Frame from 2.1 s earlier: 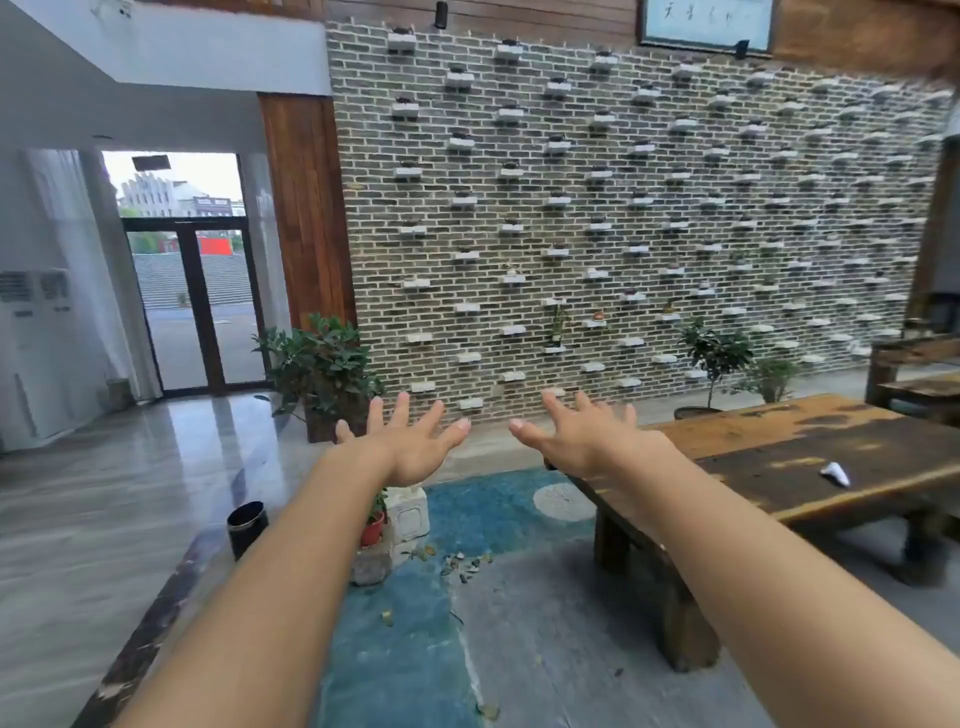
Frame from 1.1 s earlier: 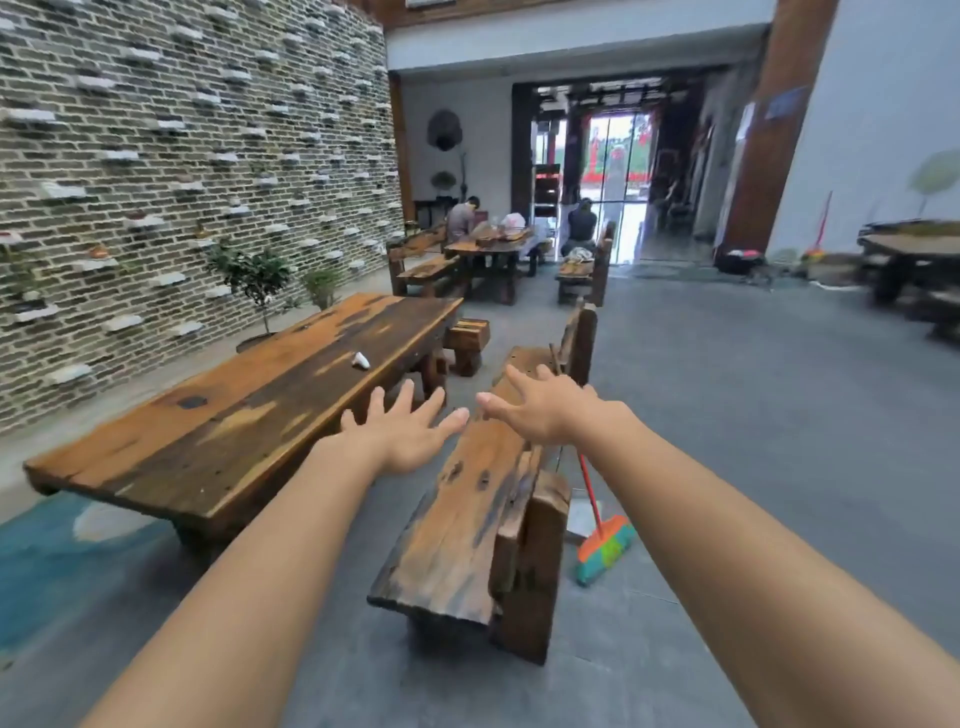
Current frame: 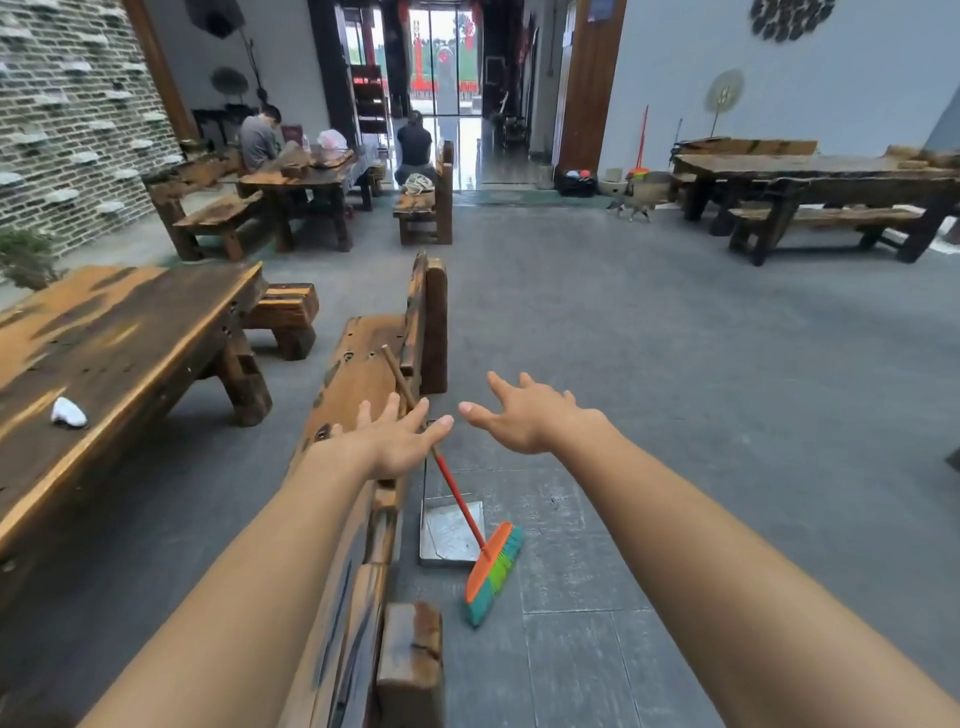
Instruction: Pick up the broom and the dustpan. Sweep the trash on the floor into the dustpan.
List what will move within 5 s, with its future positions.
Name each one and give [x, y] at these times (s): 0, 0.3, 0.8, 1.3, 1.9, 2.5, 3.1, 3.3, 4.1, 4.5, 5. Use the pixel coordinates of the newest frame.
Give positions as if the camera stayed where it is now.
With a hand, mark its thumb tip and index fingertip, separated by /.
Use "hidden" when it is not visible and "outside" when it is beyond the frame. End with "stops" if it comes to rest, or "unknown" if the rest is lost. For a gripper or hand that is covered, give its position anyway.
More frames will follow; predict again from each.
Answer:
broom with orange head and red wooden handle: [461, 503] [461, 503] [461, 503] [461, 503] [486, 482] [519, 534] [575, 537] [593, 504] [566, 284] [488, 205] [334, 181]
long-handled metal dustpan: [450, 531] [450, 531] [450, 531] [450, 531] [450, 531] [455, 531] [452, 534] [468, 513] [525, 312] [440, 240] [266, 266]
left hand: [450, 416]/[426, 396] [476, 384]/[454, 373] [467, 364]/[446, 364] [448, 365]/[444, 380] [418, 401]/[406, 409] [453, 425]/[451, 425] [469, 409]/[458, 415] [487, 375]/[478, 376] [512, 172]/[512, 171] [453, 41]/[447, 43] outside
right hand: [461, 404]/[491, 371] [481, 365]/[500, 348] [461, 336]/[472, 330] [408, 351]/[421, 347] [456, 332]/[465, 337] [513, 407]/[514, 413] [568, 420]/[571, 426] [585, 410]/[597, 417] [617, 264]/[617, 274] [569, 202]/[569, 210] [449, 191]/[450, 207]

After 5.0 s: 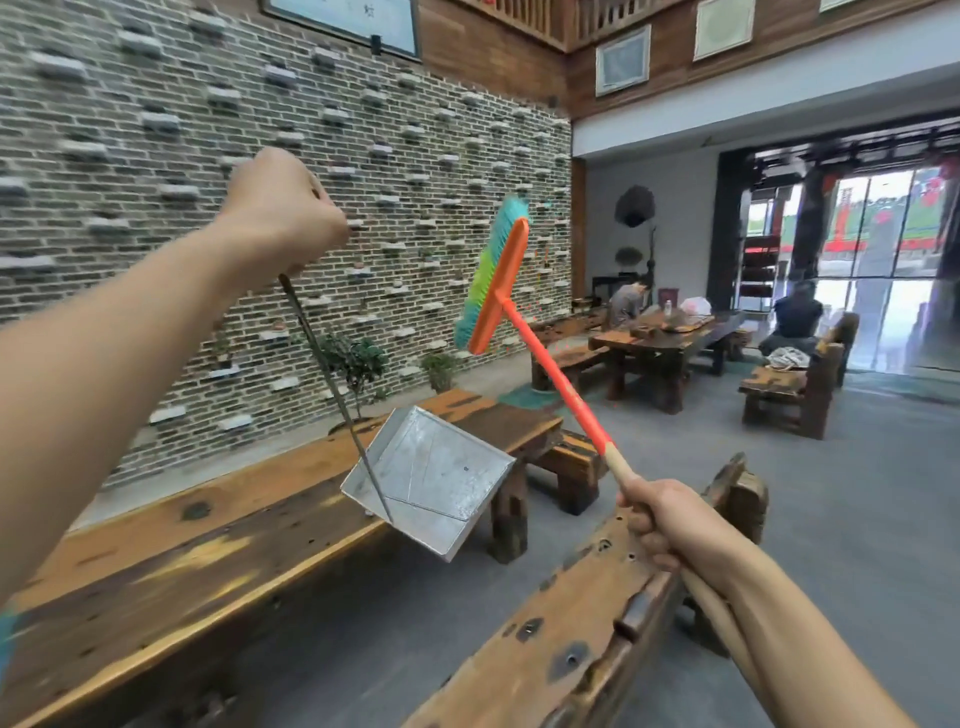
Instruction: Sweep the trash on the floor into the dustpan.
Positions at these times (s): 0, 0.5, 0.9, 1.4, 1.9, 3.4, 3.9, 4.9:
broom with orange head and red wooden handle: [564, 387] [165, 432] outside outside hidden hidden hidden hidden
long-handled metal dustpan: [426, 480] outside outside hidden hidden hidden hidden hidden
left hand: [324, 234]/[324, 246] outside outside unknown
right hand: [625, 477]/[619, 502] [266, 528]/[255, 552] outside outside unknown

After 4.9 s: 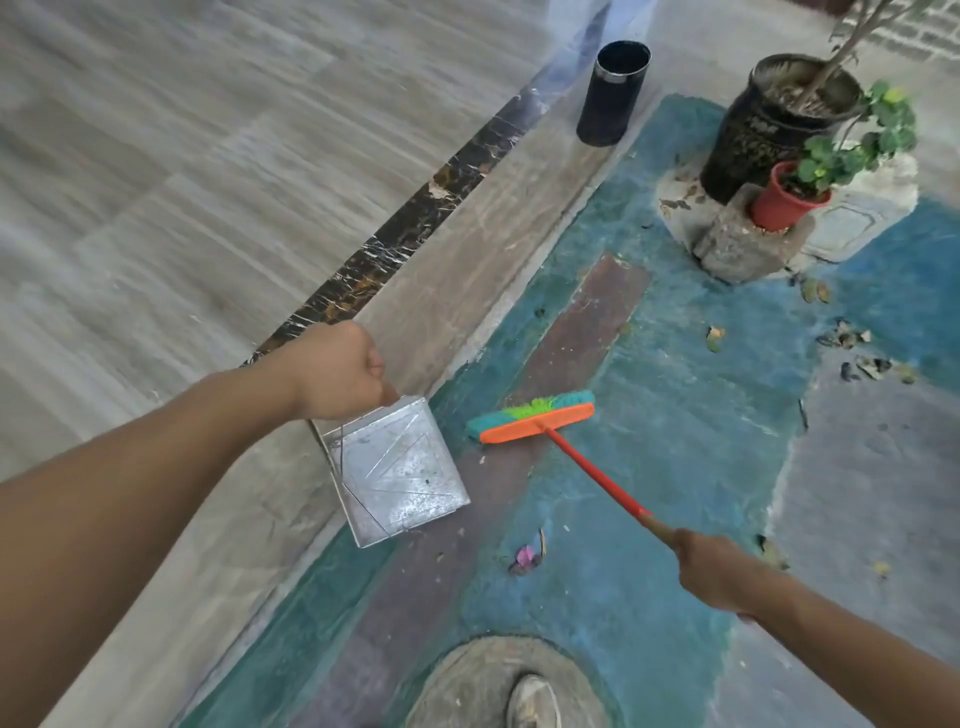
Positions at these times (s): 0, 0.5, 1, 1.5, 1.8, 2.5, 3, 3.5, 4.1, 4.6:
broom with orange head and red wooden handle: [603, 480] [542, 499] [612, 557] [599, 553] [759, 510] [792, 503] [807, 408] [620, 250] [793, 352] [823, 271]
long-handled metal dustpan: [394, 470] [364, 521] [302, 567] [344, 531] [480, 509] [624, 466] [662, 371] [588, 223] [616, 193] [695, 230]
left hand: [397, 388]/[348, 388] [312, 445]/[289, 413] [244, 420]/[258, 404] [296, 415]/[318, 410] [428, 399]/[450, 395] [566, 382]/[583, 364] [591, 282]/[615, 251] [542, 177]/[548, 151] [592, 145]/[609, 120] [658, 165]/[681, 138]
right hand: [688, 557]/[662, 537] [634, 558]/[622, 544] [786, 626]/[722, 583] [750, 567]/[686, 534] [941, 543]/[858, 506] [925, 591]/[857, 544] [918, 485]/[876, 477] [641, 288]/[627, 278] [894, 407]/[835, 380] [853, 328]/[835, 310]

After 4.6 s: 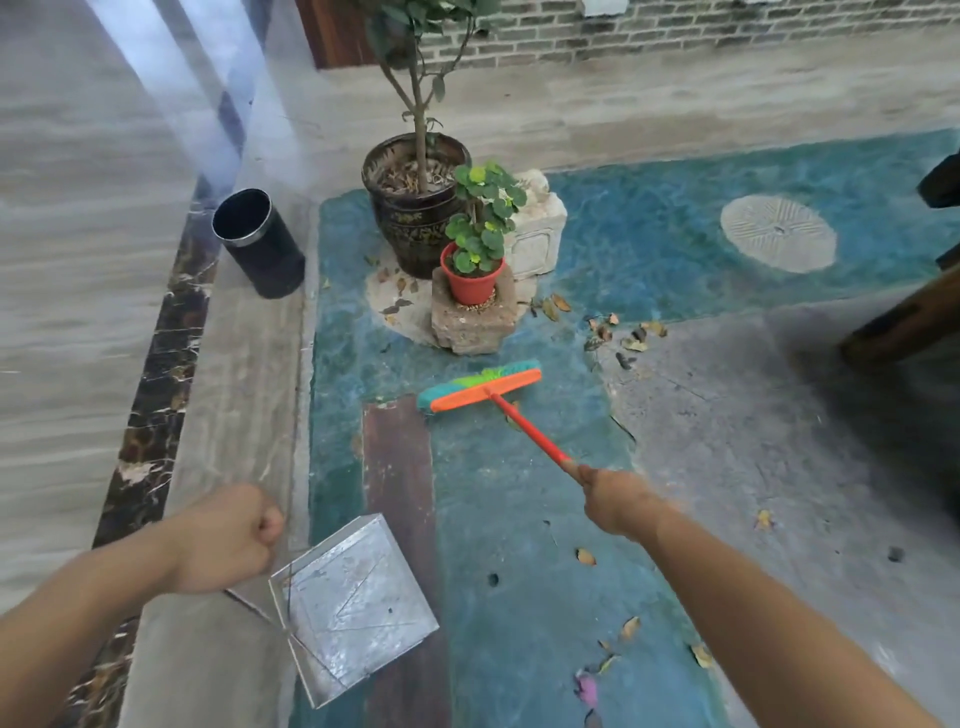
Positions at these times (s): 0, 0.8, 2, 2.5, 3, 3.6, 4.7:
broom with orange head and red wooden handle: [533, 432] [723, 540] [931, 605] outside outside [827, 592] [633, 682]
long-handled metal dustpan: [353, 608] [521, 506] [613, 461] [670, 444] [723, 429] [668, 430] [458, 505]
left hand: [248, 556]/[236, 538] [445, 444]/[442, 416] [567, 385]/[568, 349] unknown
right hand: [597, 492]/[570, 461] [871, 644]/[830, 603] outside outside outside [853, 721]/[836, 672] outside

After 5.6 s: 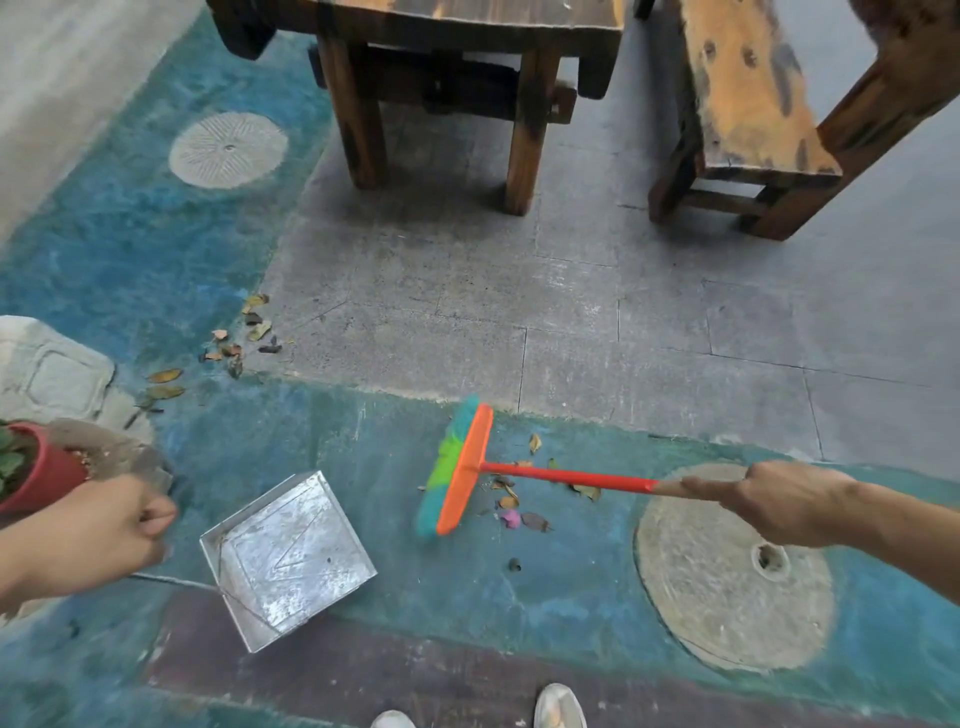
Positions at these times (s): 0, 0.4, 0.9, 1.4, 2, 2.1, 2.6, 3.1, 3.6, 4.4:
broom with orange head and red wooden handle: [573, 477] [547, 433] [606, 475] [515, 541] [481, 530] [462, 486] [205, 241] [183, 248] [261, 325] [208, 345]
long-handled metal dustpan: [288, 560] [313, 560] [330, 551] [266, 581] [72, 625] [30, 615] [39, 415] [81, 377] [62, 409] [48, 429]
dry leaves and litter with a purple scrap: [516, 495] [516, 495] [516, 495] [466, 534] [470, 504] stops
cluster of dry brown leaves: [243, 335] [243, 335] [243, 335] [243, 335] [243, 335] [243, 335] [243, 335] [243, 335] [245, 392] [184, 381]
left hand: [160, 541]/[131, 543] [190, 542]/[157, 517] [239, 524]/[213, 508] [192, 526]/[165, 518] outside outside outside [23, 417]/outside [11, 414]/outside outside
right hand: [729, 494]/[671, 463] [583, 489]/[576, 459] [673, 561]/[655, 562] [518, 570]/[508, 579] [534, 590]/[503, 581] [534, 551]/[522, 556] [267, 274]/[270, 292] [226, 268]/[228, 265] [326, 329]/[327, 341] [273, 362]/[255, 351]

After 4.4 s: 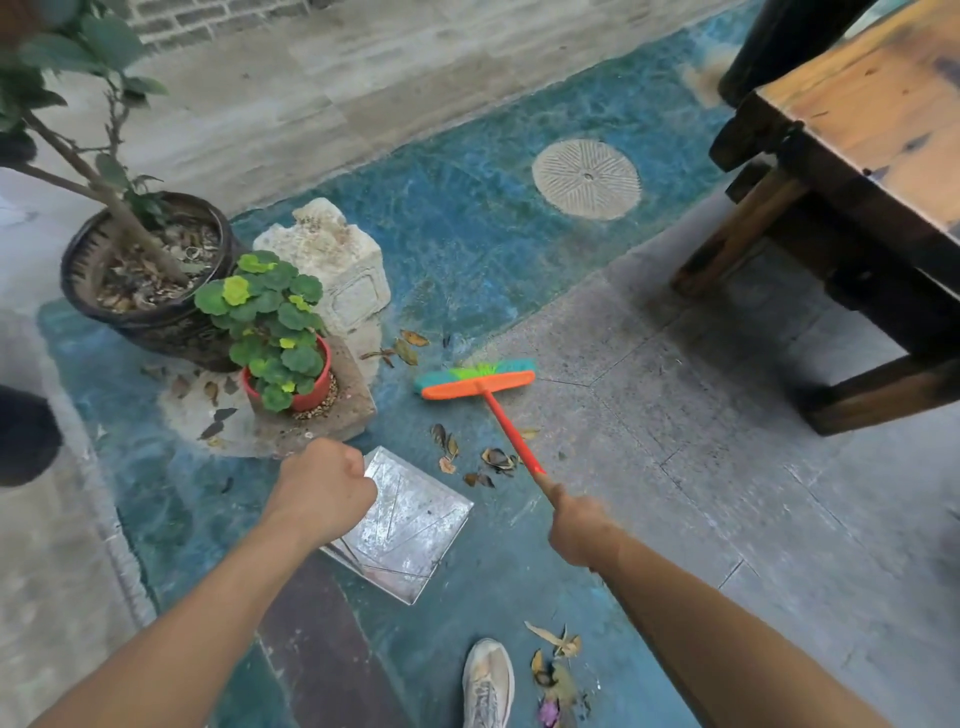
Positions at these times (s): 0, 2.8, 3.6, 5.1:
broom with orange head and red wooden handle: [518, 441] outside outside outside
long-handled metal dustpan: [402, 524] outside outside outside
left hand: [342, 490]/[334, 484] outside outside outside
right hand: [566, 520]/[548, 476] outside outside outside

